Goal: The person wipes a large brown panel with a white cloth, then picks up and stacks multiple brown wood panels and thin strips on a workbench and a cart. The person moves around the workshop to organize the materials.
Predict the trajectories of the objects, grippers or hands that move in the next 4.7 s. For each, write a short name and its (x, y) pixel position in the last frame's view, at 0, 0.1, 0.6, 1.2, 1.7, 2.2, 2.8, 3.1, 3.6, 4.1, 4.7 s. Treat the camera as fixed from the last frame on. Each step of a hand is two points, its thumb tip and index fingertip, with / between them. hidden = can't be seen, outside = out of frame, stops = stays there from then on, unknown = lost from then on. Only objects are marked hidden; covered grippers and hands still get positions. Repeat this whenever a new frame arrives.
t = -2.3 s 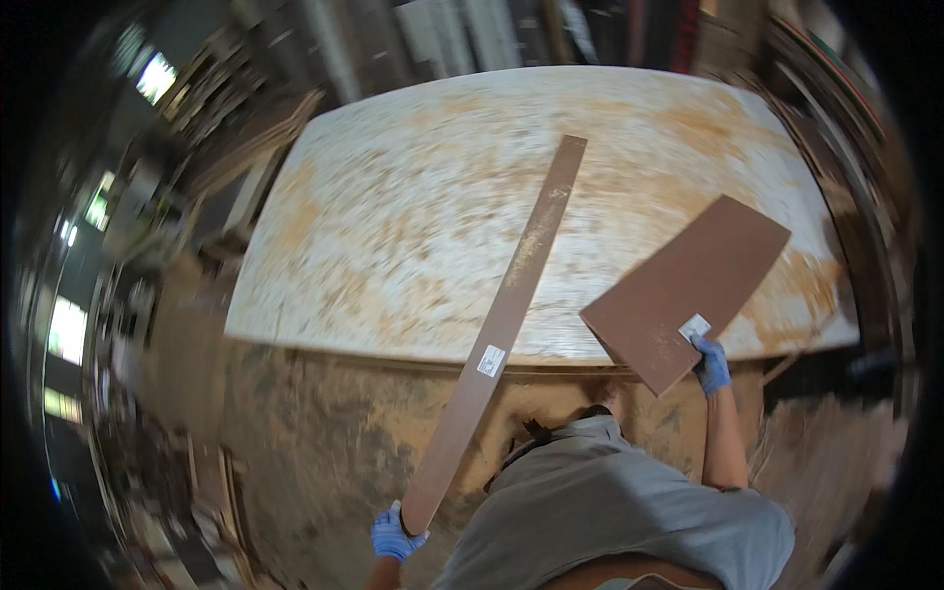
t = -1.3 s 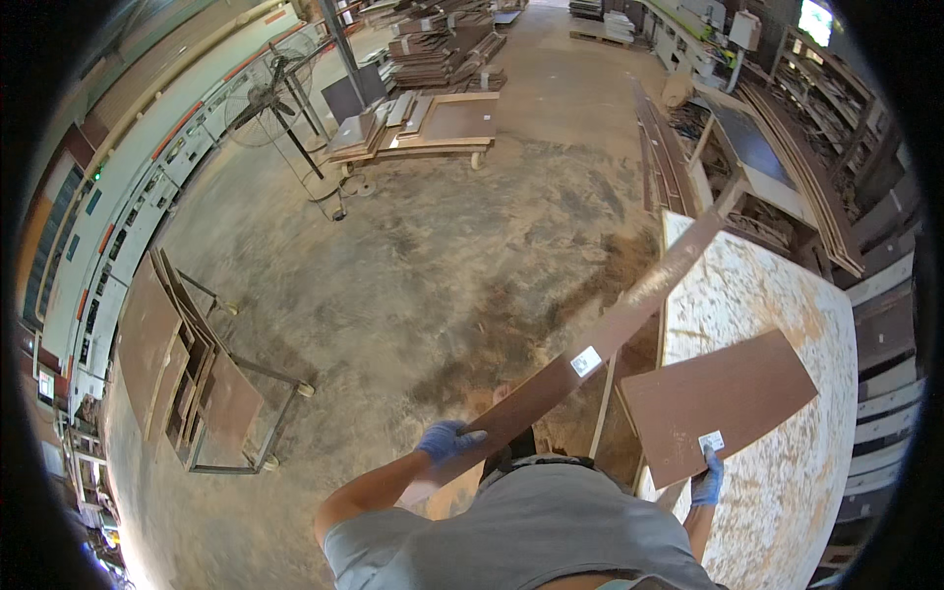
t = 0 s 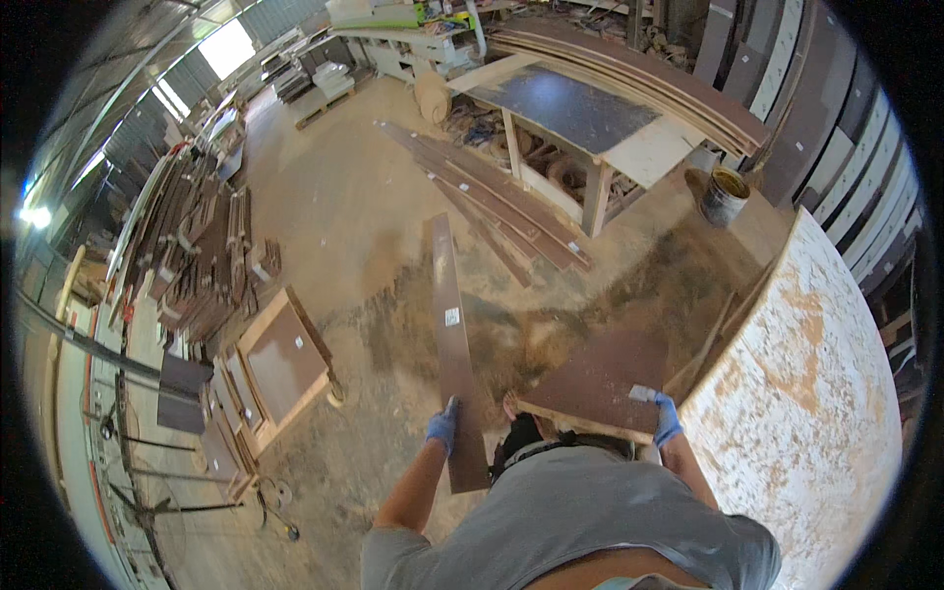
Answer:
long narrow brown plank: (453, 333) (446, 283) (461, 206) (461, 206) hidden hidden hidden hidden hidden hidden hidden
wide brown panel with label: (605, 382) (589, 370) (534, 318) (386, 394) (264, 443) (196, 443) (190, 460) hidden hidden hidden hidden
left hand: (460, 396)/(455, 409) (450, 333)/(453, 343) (449, 361)/(451, 372) (423, 522)/(427, 525) (350, 543)/(359, 544) (345, 547)/(357, 549) (366, 515)/(381, 512) (399, 533)/(411, 526) outside outside outside
right hand: (653, 393)/(638, 390) (631, 384)/(620, 381) (585, 315)/(577, 321) (404, 376)/(406, 381) (271, 428)/(271, 432) (206, 448)/(213, 451) (282, 505)/(290, 504) (293, 527)/(299, 525) outside outside outside

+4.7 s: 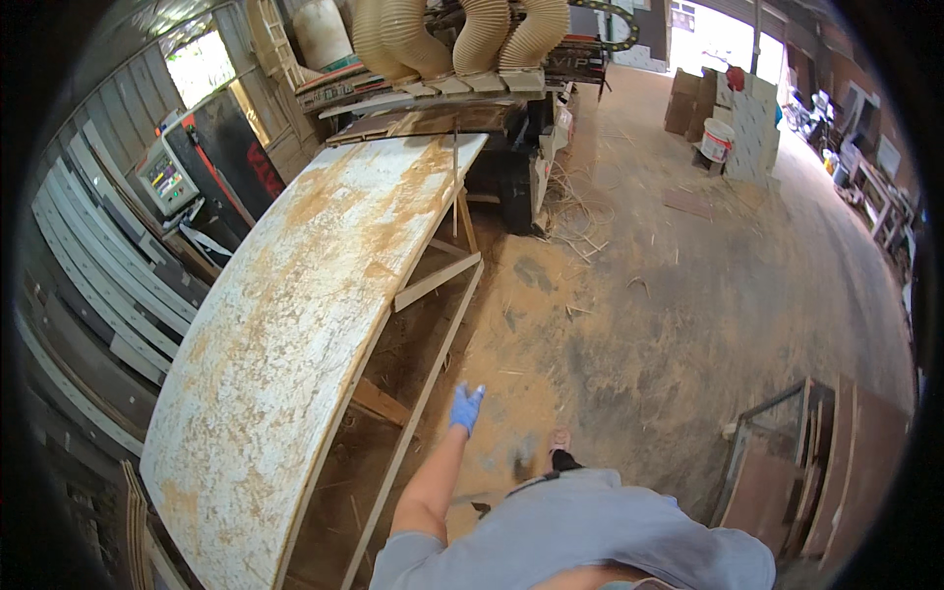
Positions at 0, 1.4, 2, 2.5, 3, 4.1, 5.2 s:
thin wood strip: (456, 180) (454, 152) (563, 217) (637, 151) (588, 163) hidden hidden
rectangular brown panel: hidden (367, 118) (367, 118) (367, 118) (367, 118) (350, 125) (351, 181)
left hand: (477, 390)/(459, 385) (528, 279)/(529, 288) (523, 265)/(523, 273) (531, 240)/(528, 247) (407, 215)/(397, 217) (351, 200)/(337, 204) (344, 200)/(335, 204)
right hand: (639, 495)/(637, 496) (500, 238)/(501, 244) (609, 315)/(609, 320) (667, 207)/(678, 209) (477, 176)/(477, 173) (375, 142)/(372, 130) (388, 136)/(389, 136)

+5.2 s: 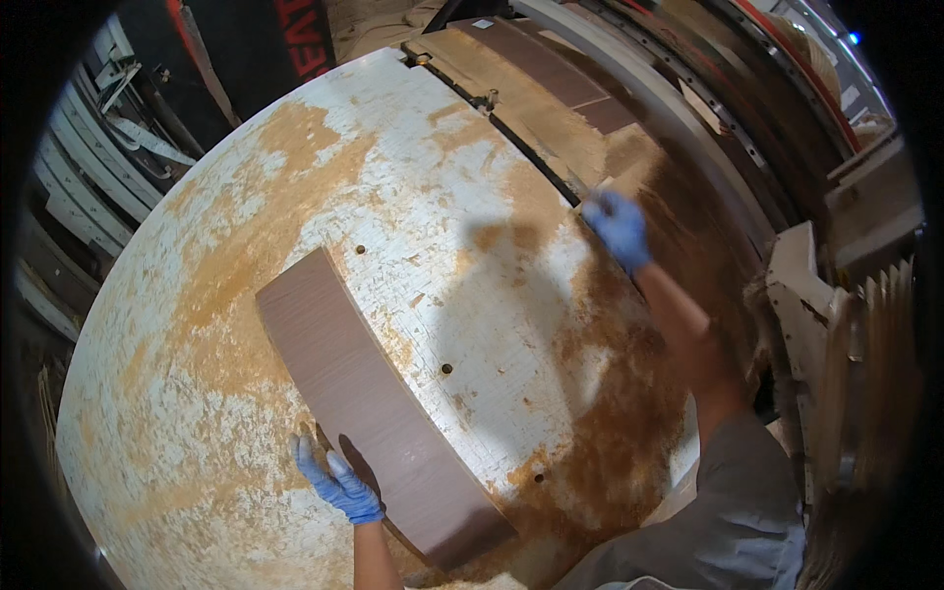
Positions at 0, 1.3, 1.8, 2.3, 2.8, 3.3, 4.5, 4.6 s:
rectangular brown panel: (376, 409) (366, 402) (375, 411) (369, 406) (363, 401) (363, 402) (380, 422) (379, 428)
rectangular brown panel: (534, 60) (534, 60) (534, 60) (520, 82) (524, 82) (531, 94) (657, 157) (660, 158)
thin brown offcut with rectangular block: (606, 115) (665, 250) (641, 358) (632, 355) stops
right hand: (591, 211)/(593, 202) (609, 263)/(615, 257) (578, 341)/(579, 334) (530, 145)/(552, 113) (563, 117)/(597, 108) (581, 148)/(605, 137) (703, 244)/(709, 232) (698, 250)/(708, 240)

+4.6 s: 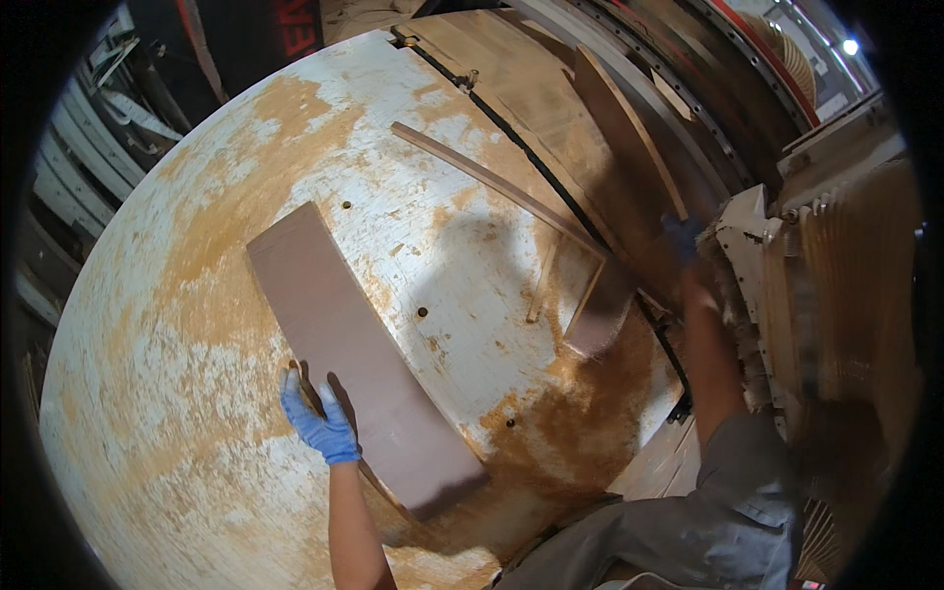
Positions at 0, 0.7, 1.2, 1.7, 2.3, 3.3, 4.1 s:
rectangular brown panel: (358, 361) (360, 430) (356, 516) outside outside hidden hidden
rectangular brown panel: (625, 133) (562, 276) (418, 498) outside outside outside outside
left hand: (322, 383)/(294, 373) (404, 426)/(361, 406) (440, 495)/(394, 478) outside outside outside outside
right hand: (662, 218)/(672, 210) (618, 300)/(619, 295) (498, 494)/(504, 467) (473, 588)/(465, 573) outside outside outside

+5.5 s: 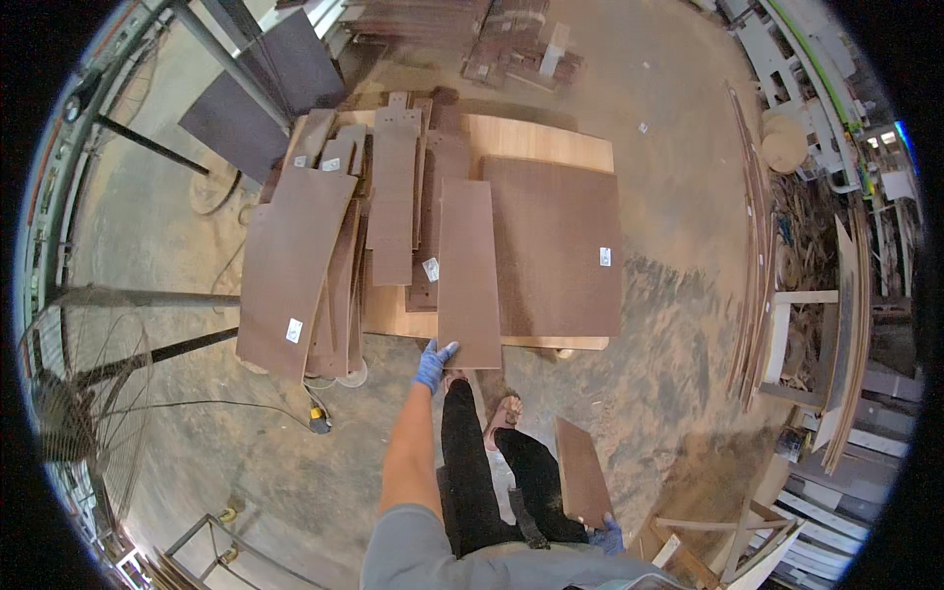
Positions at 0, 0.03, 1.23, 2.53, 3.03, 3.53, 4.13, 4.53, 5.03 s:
rectangular brown panel: (468, 273) (470, 266) (457, 217) (433, 278) hidden hidden hidden hidden hidden
rectangular brown panel: (583, 472) (580, 473) (557, 459) (455, 197) hidden hidden hidden hidden hidden
left hand: (456, 344)/(449, 334) (455, 338)/(449, 330) (458, 309)/(451, 311) (454, 443)/(444, 425) (437, 402)/(434, 387) (574, 449)/(569, 436) (598, 530)/(600, 519) (623, 558)/(626, 550) outside
right hand: (608, 512)/(598, 506) (606, 515)/(596, 508) (583, 523)/(578, 522) (464, 336)/(460, 338) (550, 478)/(548, 477) (466, 577)/(460, 574) outside/(486, 585) outside outside

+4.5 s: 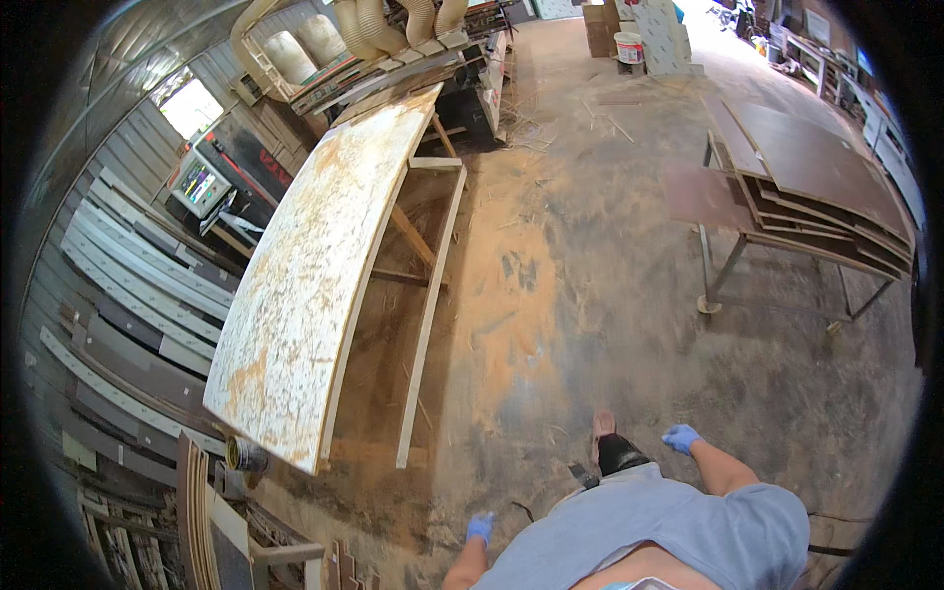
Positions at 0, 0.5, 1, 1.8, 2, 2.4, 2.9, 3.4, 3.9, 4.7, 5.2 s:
thin brown offcut with rectangular block: hidden hidden hidden (408, 90) (408, 90) (408, 90) (407, 93) (404, 87) (435, 77) (559, 70) (599, 71)
left hand: (497, 512)/(492, 513) (519, 364)/(511, 369) (480, 298)/(472, 306) (456, 122)/(439, 126) (438, 111)/(420, 115) (420, 101)/(404, 106) (412, 102)/(401, 103) (403, 89)/(401, 92) (431, 84)/(434, 87) (556, 79)/(558, 85) (567, 65)/(570, 69)
right hand: (663, 439)/(666, 440) (623, 313)/(629, 316) (599, 238)/(605, 244) (566, 145)/(569, 149) (548, 140)/(551, 145) (535, 144)/(539, 149) (517, 136)/(524, 142) (515, 131)/(521, 137) (515, 130)/(521, 136) (575, 85)/(575, 93) (610, 80)/(610, 84)

